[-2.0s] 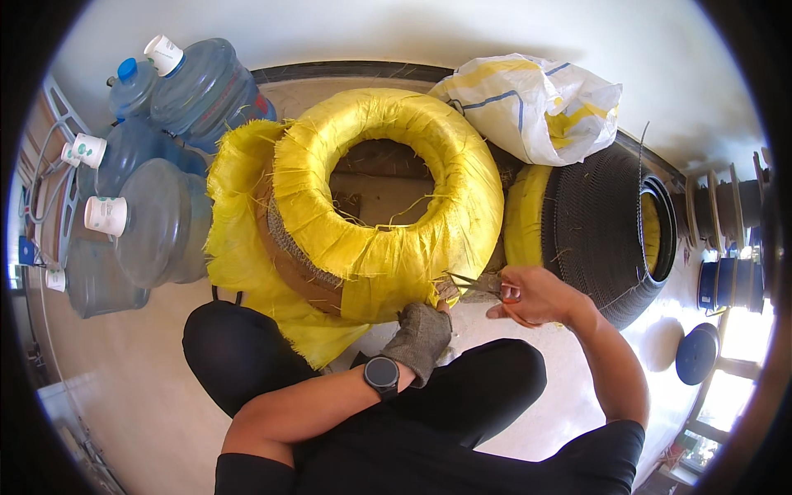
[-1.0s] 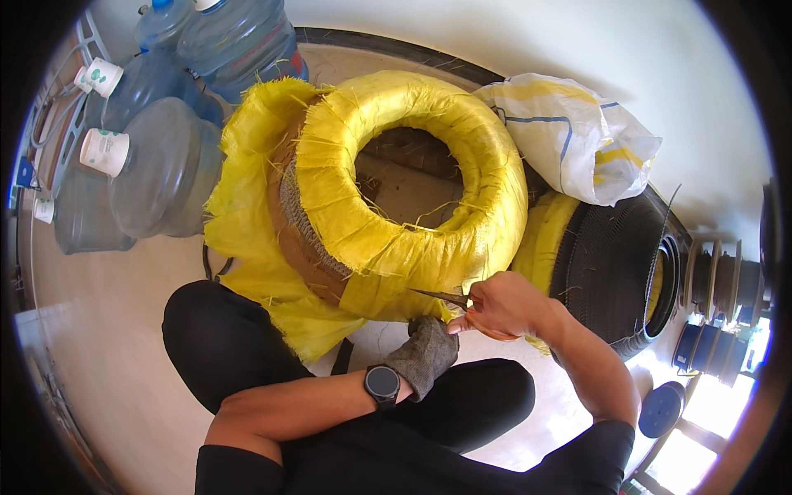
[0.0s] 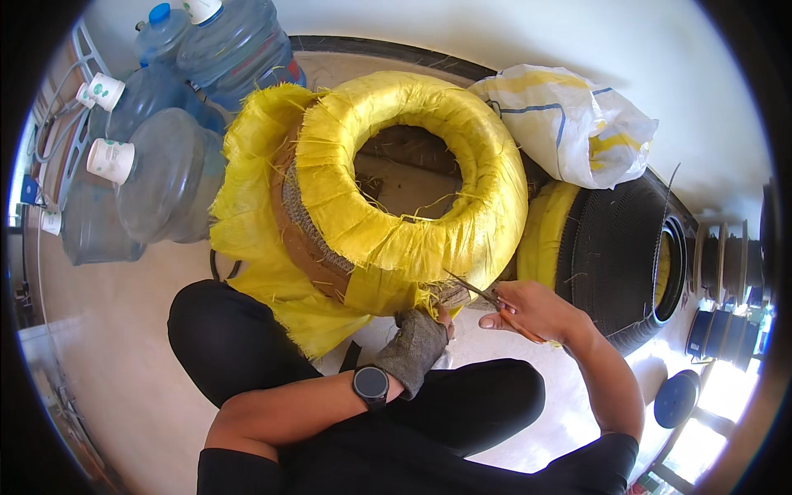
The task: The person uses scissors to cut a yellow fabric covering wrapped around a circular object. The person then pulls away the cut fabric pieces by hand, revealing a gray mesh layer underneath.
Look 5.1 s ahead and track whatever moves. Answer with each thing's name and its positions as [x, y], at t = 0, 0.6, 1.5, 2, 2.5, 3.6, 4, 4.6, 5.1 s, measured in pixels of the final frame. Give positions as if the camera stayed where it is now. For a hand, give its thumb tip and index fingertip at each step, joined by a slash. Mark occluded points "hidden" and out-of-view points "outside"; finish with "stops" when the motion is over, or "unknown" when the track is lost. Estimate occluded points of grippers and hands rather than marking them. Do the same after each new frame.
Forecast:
orange-handled scissors: [497, 304] [451, 303] [441, 313] [425, 308] [384, 308] [418, 324] [437, 315] [440, 312] [480, 285]
yellow woven fabric wrapping: [396, 247] [401, 244] [388, 247] [397, 244] [395, 241] [485, 205] [492, 206] [489, 209] [502, 208]
left hand: [438, 340]/[426, 333] [446, 351]/[428, 334] [434, 342]/[395, 318] [409, 352]/[390, 335] [392, 347]/[384, 343] [441, 258]/[463, 248] [450, 265]/[481, 252] [458, 260]/[471, 256] [471, 264]/[481, 261]
right hand: [480, 325]/[509, 316] [431, 324]/[477, 320] [420, 322]/[466, 321] [401, 318]/[450, 321] [367, 324]/[417, 319] [415, 307]/[409, 335] [443, 293]/[424, 315] [450, 302]/[408, 320] [492, 276]/[445, 294]

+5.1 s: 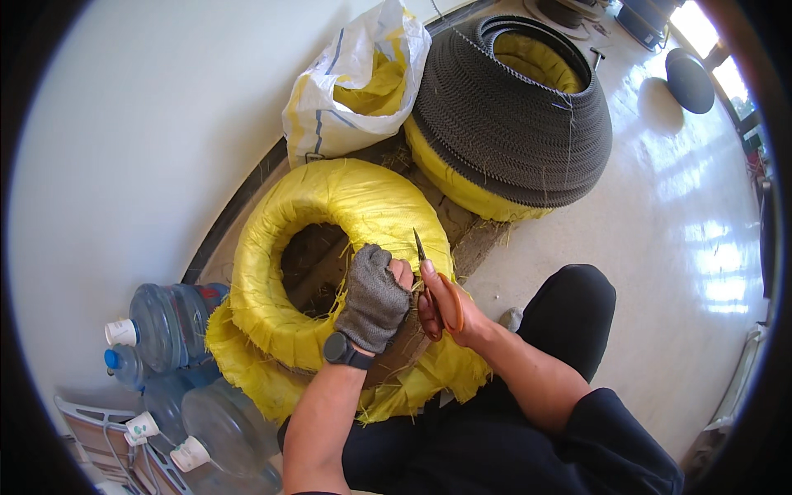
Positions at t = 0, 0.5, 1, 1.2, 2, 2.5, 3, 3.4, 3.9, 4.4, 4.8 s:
orange-handled scissors: [432, 276] [429, 252] [429, 262] [435, 266] [424, 234] [419, 196] [443, 222] [425, 225] [426, 221] [413, 205] [395, 189]
yellow woven fabric wrapping: [371, 225] [360, 204] [363, 200] [366, 199] [356, 199] [340, 189] [341, 184] [340, 182] [334, 184] [333, 184] [318, 187]
left hand: [405, 277]/[405, 270] [396, 254]/[389, 228] [388, 238]/[382, 235] [389, 238]/[386, 236] [395, 239]/[390, 241] [385, 228]/[370, 209] [364, 212]/[363, 205] [364, 213]/[365, 203] [367, 217]/[360, 210] [374, 213]/[370, 215] [378, 216]/[371, 210]
right hand: [427, 264]/[423, 308] [418, 235]/[426, 283] [419, 250]/[431, 295] [426, 254]/[431, 302] [411, 217]/[421, 268] [394, 189]/[439, 219] [426, 214]/[455, 261] [407, 215]/[440, 263] [410, 212]/[451, 254] [395, 194]/[425, 242] [370, 178]/[410, 211]

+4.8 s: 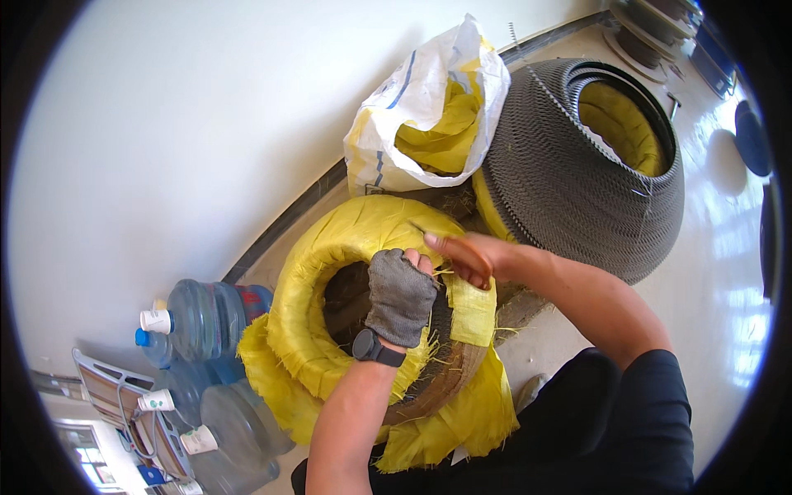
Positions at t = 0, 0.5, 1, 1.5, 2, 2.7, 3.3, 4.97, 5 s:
orange-handled scissors: [450, 249] [441, 224] [457, 246] [429, 228] [416, 210] [408, 207] [402, 210] [370, 202] [371, 201]
yellow woven fabric wrapping: [371, 233] [357, 229] [336, 240] [340, 230] [335, 234] [315, 242] [320, 244] [308, 251] [307, 251]
left hand: [428, 272]/[422, 267] [411, 252]/[400, 239] [392, 238]/[381, 228] [400, 242]/[387, 231] [400, 244]/[385, 232] [382, 245]/[353, 230] [384, 242]/[374, 237] [357, 234]/[337, 233] [355, 235]/[336, 235]
right hand: [427, 234]/[462, 273] [412, 218]/[452, 251] [437, 244]/[470, 281] [407, 223]/[444, 259] [388, 213]/[438, 230] [383, 212]/[433, 230] [382, 218]/[431, 221] [348, 211]/[402, 211] [350, 211]/[404, 211]

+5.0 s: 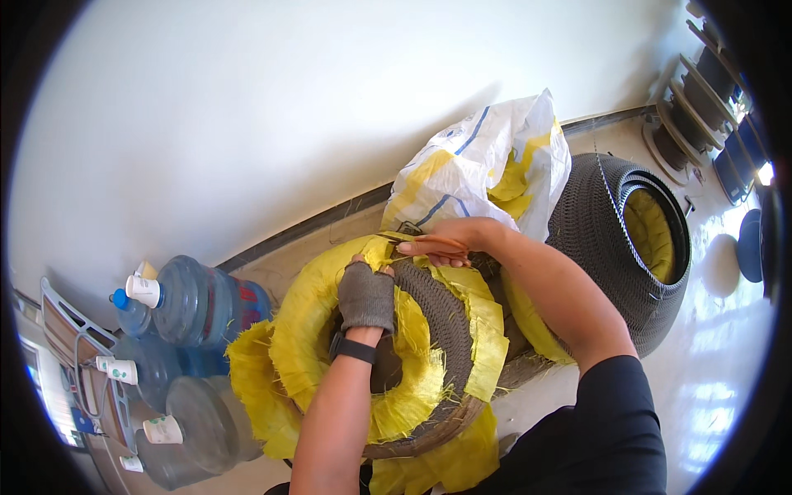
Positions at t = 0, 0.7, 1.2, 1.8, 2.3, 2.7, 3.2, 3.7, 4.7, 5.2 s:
orange-handled scissors: [421, 245] [429, 254] [401, 249] [383, 244] [413, 238] [446, 274] [398, 252] [392, 252] [444, 228] [439, 247]
yellow woven fabric wrapping: [334, 272] [336, 273] [334, 274] [332, 274] [338, 278] [343, 279] [330, 283] [319, 291] [304, 298] [335, 286]
left hand: [388, 270]/[368, 264] [382, 273]/[365, 268] [385, 277]/[368, 268] [384, 290]/[373, 277] [367, 346]/[361, 335] [361, 353]/[349, 355] [354, 361]/[346, 362] [348, 370]/[344, 368] [351, 352]/[340, 355] [403, 256]/[377, 249]
right hand: [400, 250]/[446, 263] [407, 259]/[449, 274] [381, 256]/[429, 261] [362, 254]/[411, 259] [384, 253]/[437, 251] [424, 287]/[471, 277] [379, 269]/[434, 265] [374, 271]/[417, 254] [420, 242]/[476, 244] [421, 254]/[473, 272]

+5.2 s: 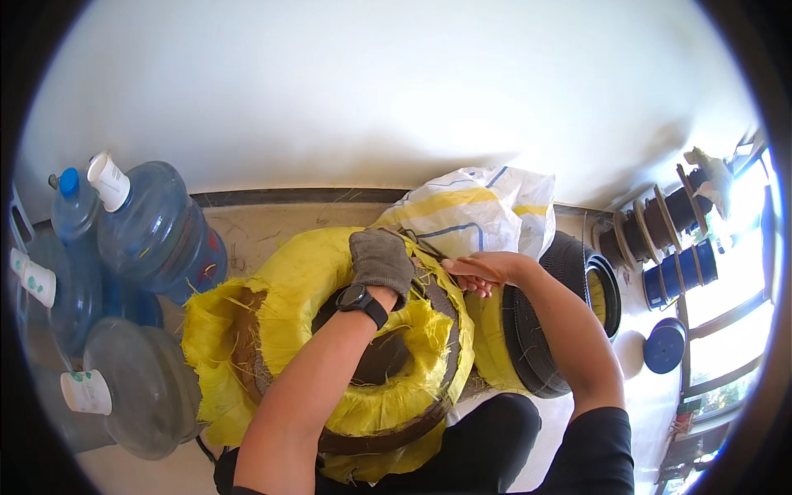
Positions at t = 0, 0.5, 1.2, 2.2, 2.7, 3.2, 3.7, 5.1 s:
orange-handled scissors: [455, 262] [423, 252] [412, 242] [419, 236] [424, 244] [405, 237] [390, 238] [406, 238]
yellow woven fabric wrapping: [334, 266] [321, 263] [320, 257] [319, 247] [315, 255] [304, 270] [305, 270] [291, 280]
left hand: [416, 260]/[391, 246] [383, 257]/[376, 255] [379, 253]/[376, 250] [360, 274]/[361, 267] [363, 270]/[362, 267] [382, 256]/[362, 248] [374, 258]/[365, 254] [356, 260]/[341, 265]
right hand: [444, 263]/[472, 291] [409, 250]/[434, 279] [402, 241]/[425, 271] [406, 234]/[434, 254] [410, 243]/[441, 263] [393, 231]/[416, 263] [380, 230]/[409, 255] [392, 246]/[420, 255]

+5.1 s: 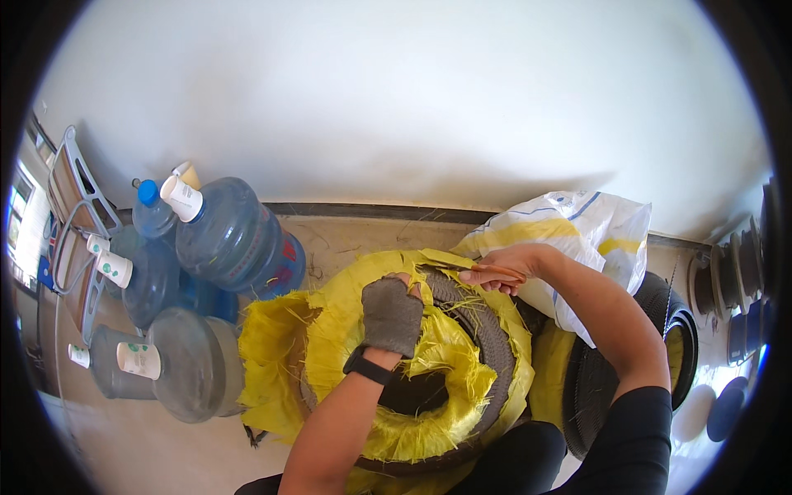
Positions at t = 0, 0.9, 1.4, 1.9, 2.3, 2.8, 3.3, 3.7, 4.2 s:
orange-handled scissors: [475, 270] [420, 263] [454, 253] [456, 270] [446, 268] [449, 263] [451, 262] [456, 264] [420, 262]
yellow woven fabric wrapping: [349, 299] [348, 305] [360, 306] [362, 305] [352, 312] [366, 306] [376, 304] [377, 309] [376, 317]
left hand: [419, 287]/[403, 291] [425, 301]/[419, 298] [423, 370]/[421, 367] [407, 373]/[406, 368] [422, 340]/[427, 318] [444, 305]/[445, 278] [454, 301]/[456, 279] [445, 299]/[444, 283] [445, 302]/[442, 296]
right hand: [456, 278]/[490, 289] [408, 270]/[451, 276] [435, 267]/[477, 260] [438, 286]/[477, 276] [435, 279]/[471, 279] [440, 267]/[470, 278] [445, 270]/[475, 278] [451, 267]/[481, 279] [417, 269]/[453, 264]

